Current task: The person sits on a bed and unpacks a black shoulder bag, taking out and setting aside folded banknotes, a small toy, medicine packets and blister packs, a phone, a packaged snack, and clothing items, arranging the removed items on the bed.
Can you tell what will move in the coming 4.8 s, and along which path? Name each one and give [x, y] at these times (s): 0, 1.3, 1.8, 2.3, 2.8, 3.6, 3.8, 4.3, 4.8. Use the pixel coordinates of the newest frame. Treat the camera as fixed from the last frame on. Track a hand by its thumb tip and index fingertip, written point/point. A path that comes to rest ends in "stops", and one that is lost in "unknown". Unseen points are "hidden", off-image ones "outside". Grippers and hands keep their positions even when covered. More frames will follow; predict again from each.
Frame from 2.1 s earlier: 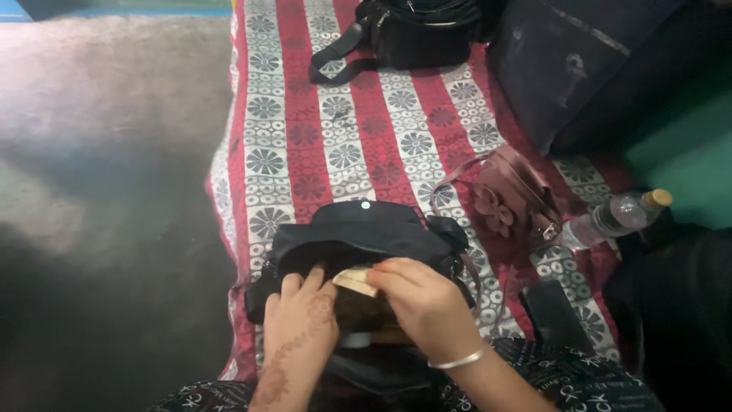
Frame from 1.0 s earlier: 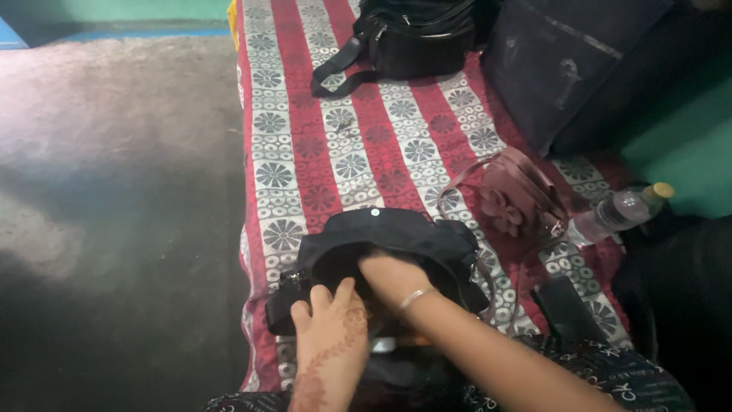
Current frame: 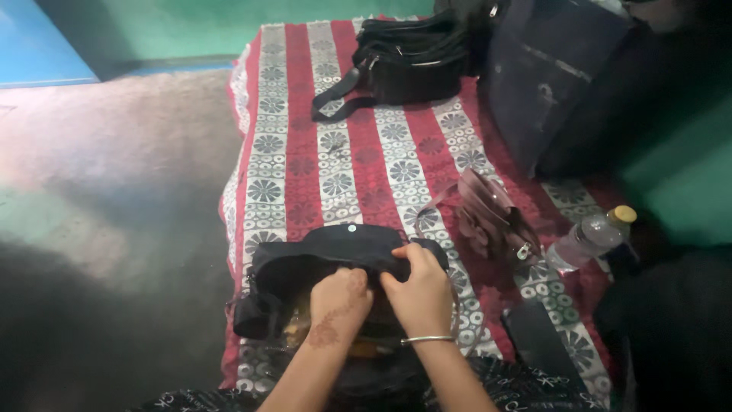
black shoulder bag: [345, 300] [394, 346] [387, 370] [374, 356] [362, 393] [313, 318] [316, 314] [320, 346] [356, 361]
left hand: [367, 284]/[360, 284] [375, 321]/[367, 313] [354, 329]/[346, 324] [322, 334]/[316, 327] outside [255, 330]/[247, 321] [256, 329]/[243, 321] [281, 375]/[263, 353] [412, 389]/[395, 371]
right hand: [386, 273]/[401, 254] [439, 303]/[445, 291] [429, 332]/[437, 321] [418, 311]/[418, 295] outside [388, 339]/[393, 327] [388, 339]/[393, 329] [403, 333]/[405, 343] [428, 356]/[434, 356]

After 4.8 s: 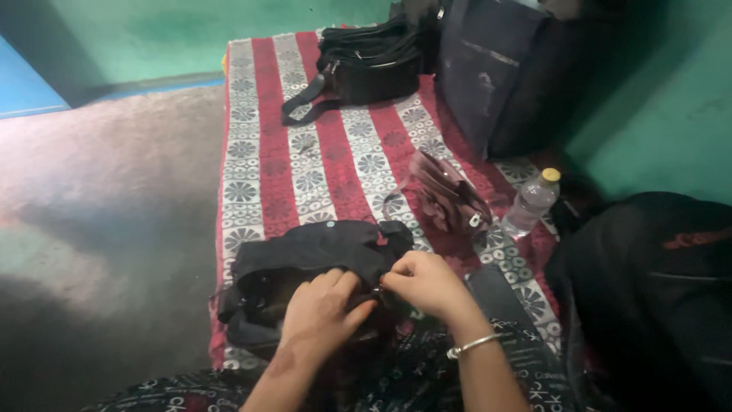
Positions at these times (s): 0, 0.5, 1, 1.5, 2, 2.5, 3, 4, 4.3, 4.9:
black shoulder bag: [318, 288] [322, 298] [281, 298] [285, 286] [290, 276] [292, 280] [294, 293] [279, 294] [271, 271] [271, 241]
black phone: [496, 294] [496, 294] [491, 296] [479, 291] [470, 296] [460, 294] [449, 207] [312, 301] [299, 307] hidden
left hand: [371, 306]/[354, 291] [343, 385]/[358, 350] [277, 340]/[277, 323] [226, 303]/[228, 294] [232, 298]/[234, 292] [233, 299]/[235, 292] [234, 308]/[236, 302] [217, 289]/[229, 265] [215, 261]/[223, 240] [223, 235]/[226, 219]
right hand: [388, 282]/[395, 284] [411, 284]/[418, 278] [455, 288]/[472, 282] [440, 289]/[454, 282] [439, 259]/[451, 249] [440, 268]/[447, 254] [437, 199]/[450, 185] [231, 296]/[216, 280] [216, 271]/[202, 256] [260, 253]/[260, 245]

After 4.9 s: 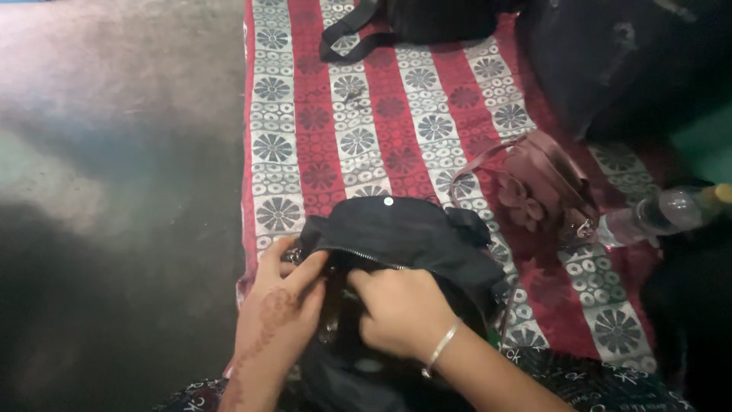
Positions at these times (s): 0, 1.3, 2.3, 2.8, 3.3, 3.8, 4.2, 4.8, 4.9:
black shoulder bag: [395, 298] [420, 373] outside outside [455, 407] [393, 394] [396, 376] [375, 343] [380, 372]
red and green toy keychain: hidden hidden hidden [416, 261] [262, 268] [266, 269] [295, 272] [281, 274] [269, 283]
left hand: [320, 283]/[324, 255] outside outside outside/[510, 397] [312, 363]/[279, 371] [279, 356]/[275, 376] [303, 334]/[306, 337] [286, 318]/[240, 308] [273, 337]/[218, 326]
right hand: [374, 314]/[365, 291] [499, 366]/[491, 355] outside outside/[566, 411] outside/[563, 411] [378, 398]/[393, 391] [391, 366]/[408, 359] [381, 358]/[389, 330] [465, 373]/[484, 334]

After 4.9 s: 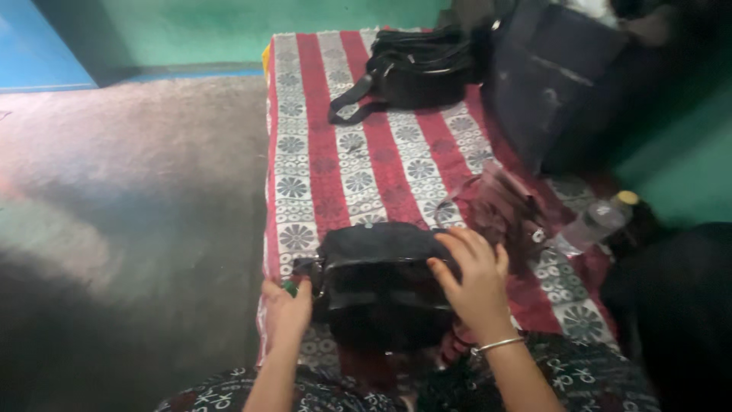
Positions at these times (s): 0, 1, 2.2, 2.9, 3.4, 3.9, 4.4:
black shoulder bag: [383, 288] [403, 324] [425, 185] [412, 262] [412, 250] [406, 258] [406, 257]
left hand: [308, 283]/[269, 281] [365, 285]/[328, 266] [381, 161]/[372, 133] [329, 273]/[350, 263] [336, 238]/[326, 225] [324, 242]/[310, 229] [315, 246]/[302, 238]
right hand: [431, 262]/[440, 238] [486, 249]/[474, 265] [478, 158]/[474, 130] [496, 261]/[451, 253] [451, 185]/[450, 169] [422, 165]/[425, 162] [417, 139]/[417, 133]

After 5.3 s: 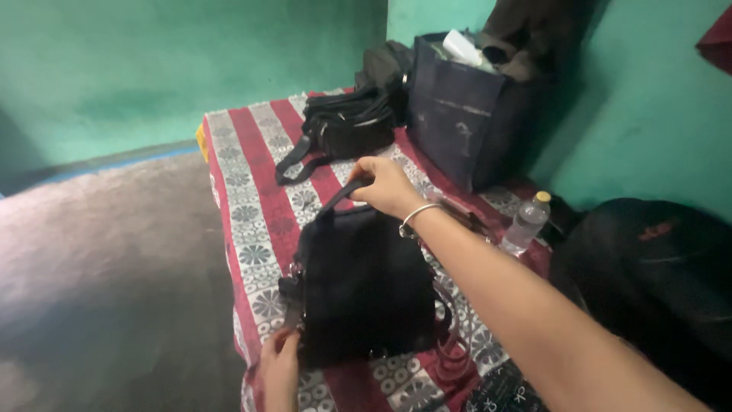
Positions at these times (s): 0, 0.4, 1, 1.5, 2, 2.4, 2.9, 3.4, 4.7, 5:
black shoulder bag: [366, 286] [356, 290] [354, 277] [348, 299] [356, 294] [353, 278] [362, 274] [366, 274] [362, 283] [362, 285]
left hand: [295, 324]/[288, 316] [311, 329]/[312, 329] [254, 227]/[291, 194] [300, 248]/[299, 237] [328, 339]/[301, 311] [328, 329]/[307, 311] [335, 321]/[337, 333] [334, 288]/[333, 295] [352, 334]/[348, 319] [366, 349]/[381, 329]
right hand: [352, 199]/[350, 185] [421, 275]/[424, 272] [501, 165]/[431, 160] [384, 213]/[378, 201] [410, 330]/[414, 303] [401, 314]/[415, 277] [423, 293]/[427, 270] [377, 312]/[365, 284] [411, 268]/[412, 264] [442, 271]/[438, 267]

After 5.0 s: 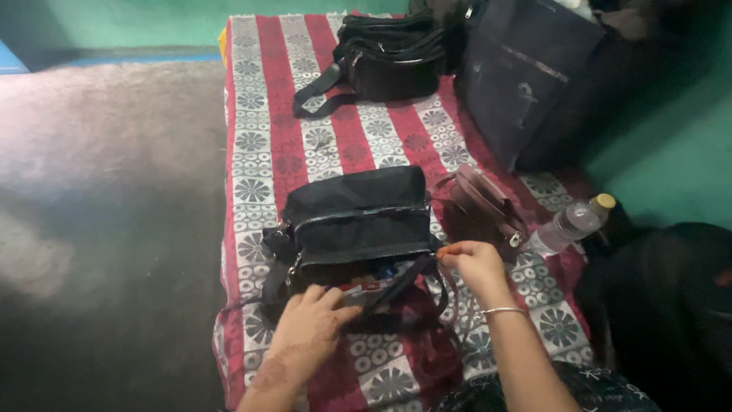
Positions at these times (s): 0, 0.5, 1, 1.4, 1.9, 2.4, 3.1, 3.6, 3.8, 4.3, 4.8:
black shoulder bag: [357, 246] [357, 250] [363, 260] [353, 250] [311, 235] [311, 235] [311, 235] [311, 235] [311, 235] [311, 235] [348, 248]
white and red paper packet: [360, 291] [360, 291] [350, 302] [351, 276] [552, 293] [509, 333] [509, 327] [514, 326] [515, 313] [544, 311] [544, 311]
small pink purse: [485, 208] [485, 208] [485, 208] [485, 208] [485, 208] [485, 208] [511, 163] [474, 192] stops
left hand: [335, 329]/[357, 310] [332, 357]/[354, 325] [350, 368]/[360, 331] [351, 337]/[348, 298] [395, 368]/[406, 336] [478, 273]/[438, 244] [528, 169]/[526, 166] [484, 211]/[464, 182] [406, 259]/[394, 230] [350, 335]/[345, 292] [355, 354]/[367, 329]
right hand: [443, 258]/[440, 252] [432, 243]/[435, 234] [376, 302]/[361, 292] [380, 283]/[378, 273] [567, 284]/[563, 275] [519, 324]/[518, 319] [519, 323]/[520, 328] [528, 318]/[525, 321] [530, 306]/[527, 299] [457, 269]/[447, 254] [392, 287]/[384, 273]

